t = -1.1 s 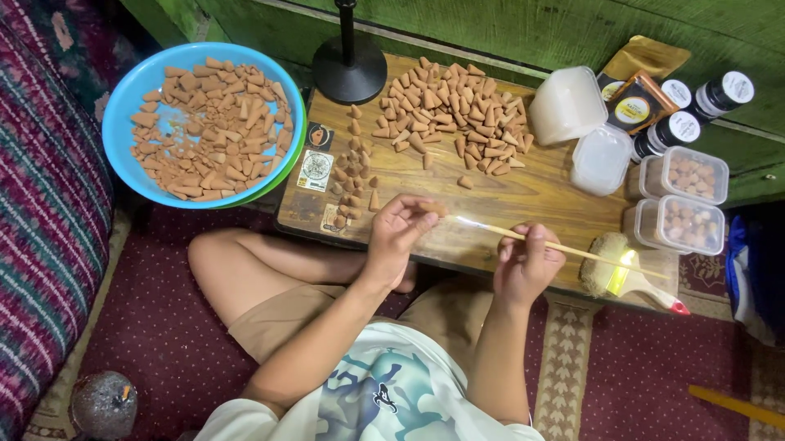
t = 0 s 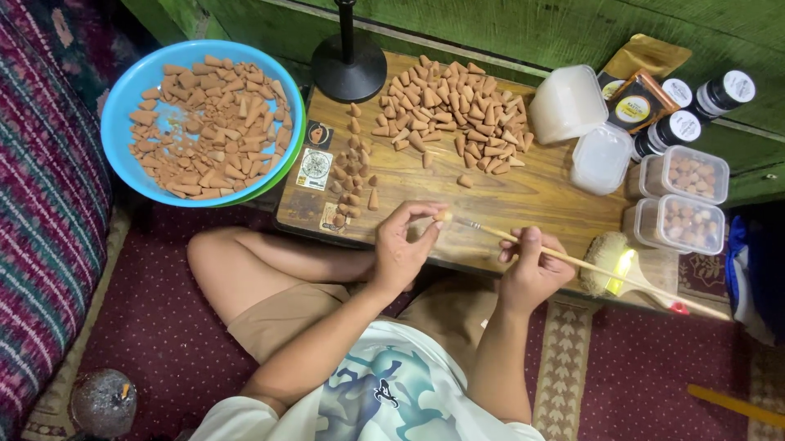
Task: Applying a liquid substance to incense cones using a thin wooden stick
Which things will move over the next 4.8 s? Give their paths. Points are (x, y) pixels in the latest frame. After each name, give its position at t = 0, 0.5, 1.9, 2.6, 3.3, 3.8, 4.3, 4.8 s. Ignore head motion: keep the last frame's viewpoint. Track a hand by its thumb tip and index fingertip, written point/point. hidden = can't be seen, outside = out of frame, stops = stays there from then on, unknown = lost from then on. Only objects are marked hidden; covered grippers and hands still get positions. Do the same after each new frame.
thin long wooden paintbrush: (591, 267) (588, 261) (582, 279) (586, 278) (572, 265) (571, 267) (573, 279) (569, 284)
left hand: (447, 223)/(441, 212) (440, 224)/(439, 218) (429, 223)/(430, 209) (429, 222)/(428, 216) (429, 223)/(426, 210) (430, 220)/(428, 213) (425, 217)/(419, 204) (424, 218)/(419, 211)
right hand: (532, 226)/(516, 231) (532, 222)/(515, 228) (517, 220)/(503, 229) (514, 223)/(502, 232) (520, 228)/(504, 236) (525, 225)/(509, 227) (528, 230)/(510, 234) (518, 229)/(501, 235)

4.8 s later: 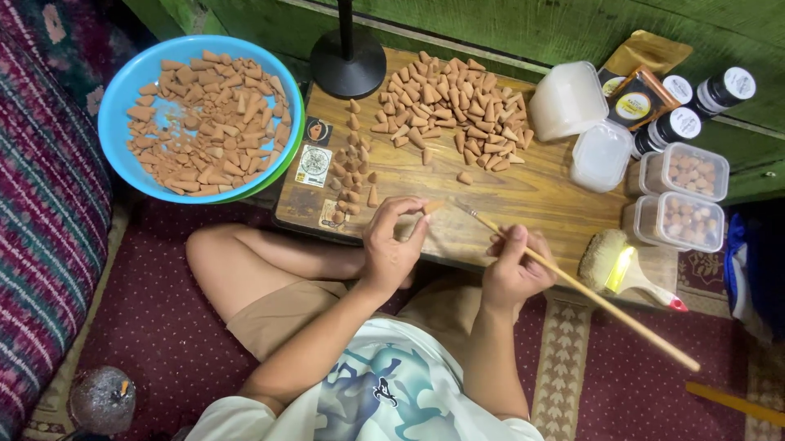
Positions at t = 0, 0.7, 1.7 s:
right hand: (520, 225)/(503, 231) (521, 220)/(506, 228) (534, 219)/(517, 223)

